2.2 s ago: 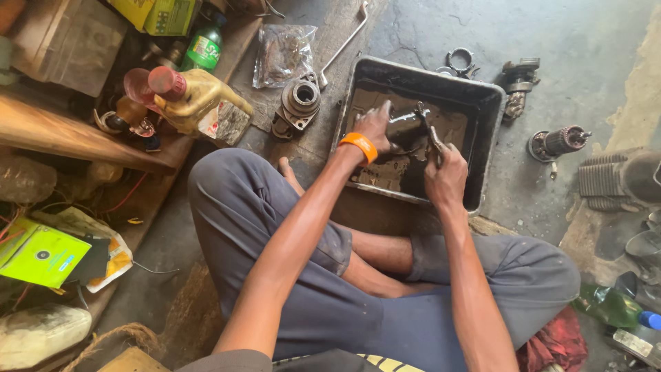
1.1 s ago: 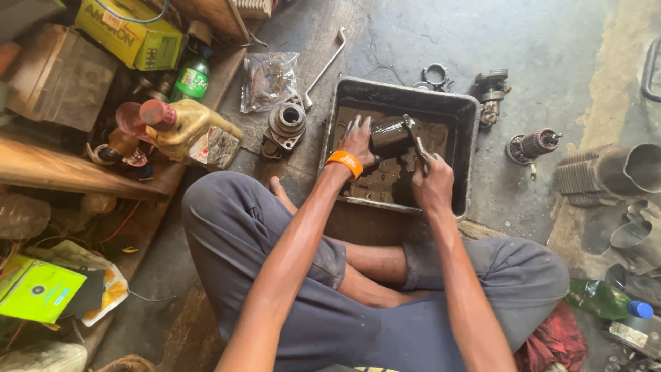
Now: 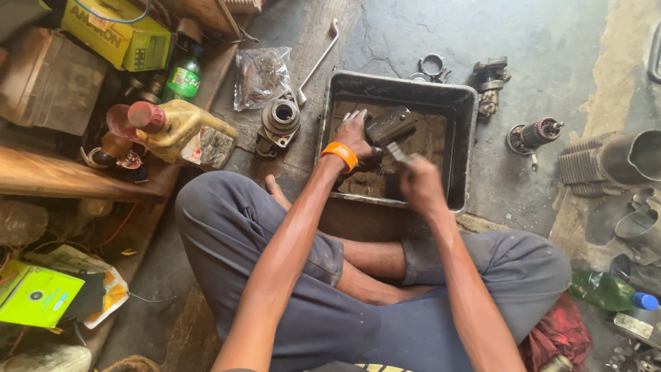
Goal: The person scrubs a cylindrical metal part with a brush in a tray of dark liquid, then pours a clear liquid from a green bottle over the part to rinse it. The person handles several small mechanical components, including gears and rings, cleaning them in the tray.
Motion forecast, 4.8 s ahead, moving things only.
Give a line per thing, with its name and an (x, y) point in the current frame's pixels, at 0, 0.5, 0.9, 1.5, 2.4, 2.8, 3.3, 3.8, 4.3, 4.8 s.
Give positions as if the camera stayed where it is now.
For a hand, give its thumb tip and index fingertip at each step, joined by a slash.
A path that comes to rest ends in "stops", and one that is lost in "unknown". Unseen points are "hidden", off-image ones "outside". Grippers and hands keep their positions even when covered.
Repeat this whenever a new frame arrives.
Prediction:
dirty white-handled toothbrush: (404, 161) (420, 153) (428, 147) (442, 154) (416, 151) (420, 138) (417, 150) (400, 153) (417, 138) (399, 148)
left hand: (390, 146)/(370, 104) (389, 155)/(373, 103) (384, 157)/(372, 103) (390, 148)/(370, 99) (383, 139)/(376, 104) (388, 148)/(362, 96) (375, 136)/(367, 91) (374, 144)/(363, 91) (390, 148)/(368, 99) (396, 140)/(374, 102)
right hand: (404, 166)/(398, 163) (420, 158)/(415, 152) (425, 152)/(425, 154) (443, 167)/(442, 157) (416, 163)/(409, 152) (418, 154)/(419, 154) (417, 159)/(412, 151) (404, 161)/(402, 153) (416, 155)/(414, 151) (404, 160)/(403, 160)

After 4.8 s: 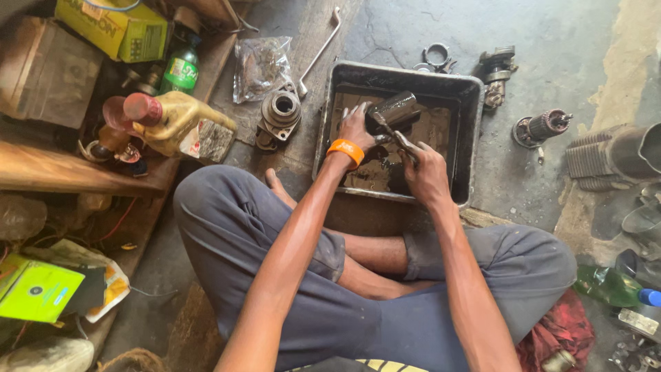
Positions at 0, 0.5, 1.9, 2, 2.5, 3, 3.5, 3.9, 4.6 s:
dirty white-handled toothbrush: (402, 141) (417, 145) (422, 139) (408, 146) (403, 144) (421, 139) (425, 131) (422, 134) (442, 199)
left hand: (399, 132)/(377, 94) (393, 133)/(370, 95) (394, 131)/(367, 91) (397, 132)/(369, 89) (379, 133)/(372, 94) (373, 130)/(371, 83) (378, 132)/(373, 83) (390, 139)/(371, 85) (405, 134)/(385, 87)
right hand: (407, 153)/(405, 153) (417, 155)/(417, 154) (414, 148)/(412, 141) (410, 154)/(405, 148) (402, 153)/(404, 149) (421, 148)/(417, 142) (422, 142)/(420, 140) (420, 147)/(420, 141) (462, 217)/(464, 207)

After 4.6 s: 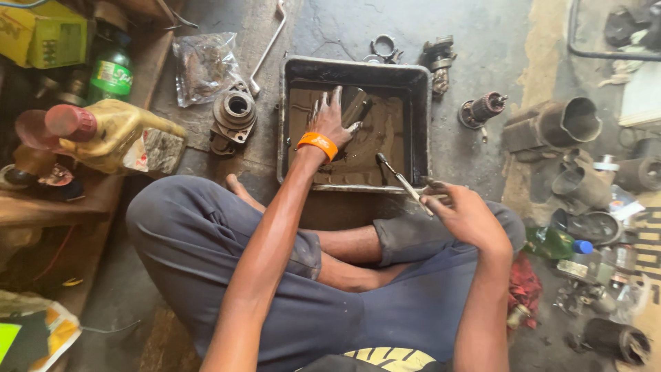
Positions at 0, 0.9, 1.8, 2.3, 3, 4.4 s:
black cylindrical metal housing: (354, 107) (330, 113) (328, 111) (344, 119) (356, 120) (367, 129)
green plastic bottle with blue cap: (554, 243) (554, 243) (547, 245) (617, 268) (525, 55) (478, 61)
left hand: (361, 126)/(336, 80) (335, 134)/(318, 85) (336, 132)/(317, 85) (353, 139)/(338, 87) (371, 120)/(344, 117) (344, 104)/(359, 111)
right hand: (423, 199)/(423, 189) (580, 304)/(568, 295) (548, 253)/(534, 238) (615, 296)/(618, 266) (562, 84)/(542, 74) (456, 123)/(479, 93)

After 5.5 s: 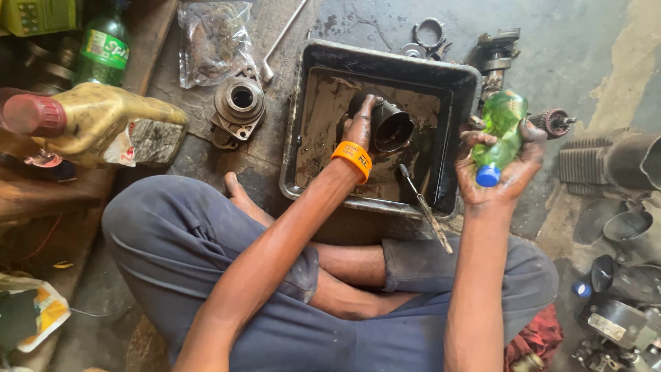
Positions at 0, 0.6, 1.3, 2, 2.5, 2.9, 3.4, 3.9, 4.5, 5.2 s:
black cylindrical metal housing: (383, 124) (388, 118) (408, 127) (415, 138) (415, 138) (412, 133) (404, 121) (402, 120) (411, 132) (408, 128)
green plastic bottle with blue cap: (500, 132) (515, 122) (540, 136) (563, 136) (558, 137) (544, 139) (520, 137) (522, 141) (557, 141) (541, 143)
left hand: (372, 95)/(366, 111) (381, 92)/(368, 111) (402, 109)/(413, 123) (409, 121)/(406, 125) (409, 124)/(412, 121) (404, 120)/(398, 105) (398, 105)/(408, 115) (392, 102)/(403, 109) (404, 118)/(406, 120) (397, 107)/(400, 122)
right hand: (529, 125)/(505, 110) (504, 123)/(511, 100) (511, 132)/(578, 117) (540, 132)/(588, 122) (532, 132)/(581, 119) (506, 134)/(557, 116) (481, 140)/(538, 113) (479, 141)/(527, 114) (539, 134)/(580, 122) (512, 140)/(565, 119)

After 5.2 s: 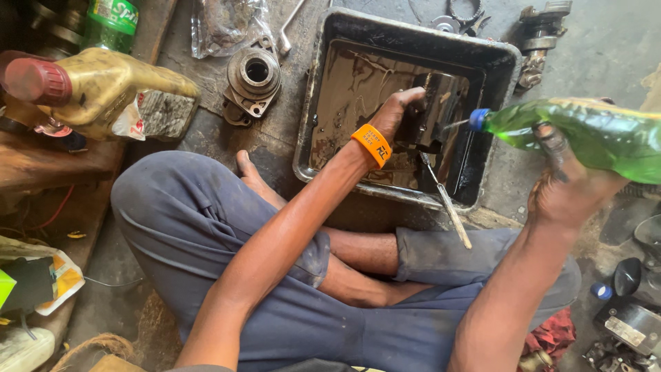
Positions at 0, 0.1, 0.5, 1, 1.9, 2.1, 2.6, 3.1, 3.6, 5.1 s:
black cylindrical metal housing: (430, 112) (433, 114) (433, 116) (425, 107) (429, 104) (432, 112) (435, 115) (431, 107) (433, 125) (433, 111)
green plastic bottle with blue cap: (578, 135) (583, 133) (592, 130) (579, 133) (580, 131) (580, 129) (589, 128) (589, 131) (584, 128) (568, 134)
left hand: (420, 88)/(422, 104) (421, 94)/(428, 107) (416, 97)/(417, 107) (404, 91)/(395, 95) (414, 98)/(416, 102) (435, 111)/(420, 99) (448, 120)/(423, 106) (446, 110)/(430, 105) (456, 134)/(401, 79) (452, 112)/(429, 106)
right hand: (546, 130)/(609, 109) (558, 128)/(623, 111) (580, 127)/(633, 121) (562, 131)/(624, 118) (557, 131)/(624, 117) (567, 127)/(625, 115) (587, 126)/(626, 122) (587, 126)/(618, 116) (580, 125)/(614, 114) (558, 132)/(596, 117)

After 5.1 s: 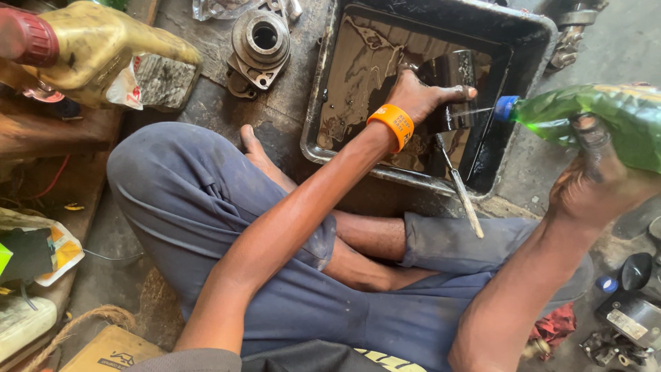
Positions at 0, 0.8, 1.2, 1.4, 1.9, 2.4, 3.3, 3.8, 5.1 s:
black cylindrical metal housing: (448, 91) (450, 106) (450, 97) (451, 96) (458, 86) (458, 84) (472, 118) (473, 110) (464, 108)
green plastic bottle with blue cap: (594, 122) (612, 111) (619, 113) (613, 116) (606, 126) (595, 134) (633, 141) (634, 133) (646, 143)
left hand: (470, 93)/(444, 85) (459, 107)/(448, 94) (445, 88)/(446, 97) (445, 84)/(449, 99) (461, 85)/(453, 94) (457, 77)/(451, 85) (462, 128)/(513, 99) (475, 131)/(512, 115) (457, 125)/(504, 101)
right hand: (584, 119)/(626, 104) (633, 117)/(639, 107) (644, 120)/(647, 107) (634, 123)/(642, 111) (631, 140)/(631, 128) (602, 147)/(607, 133) (657, 159)/(660, 145) (652, 145)/(658, 131) outside

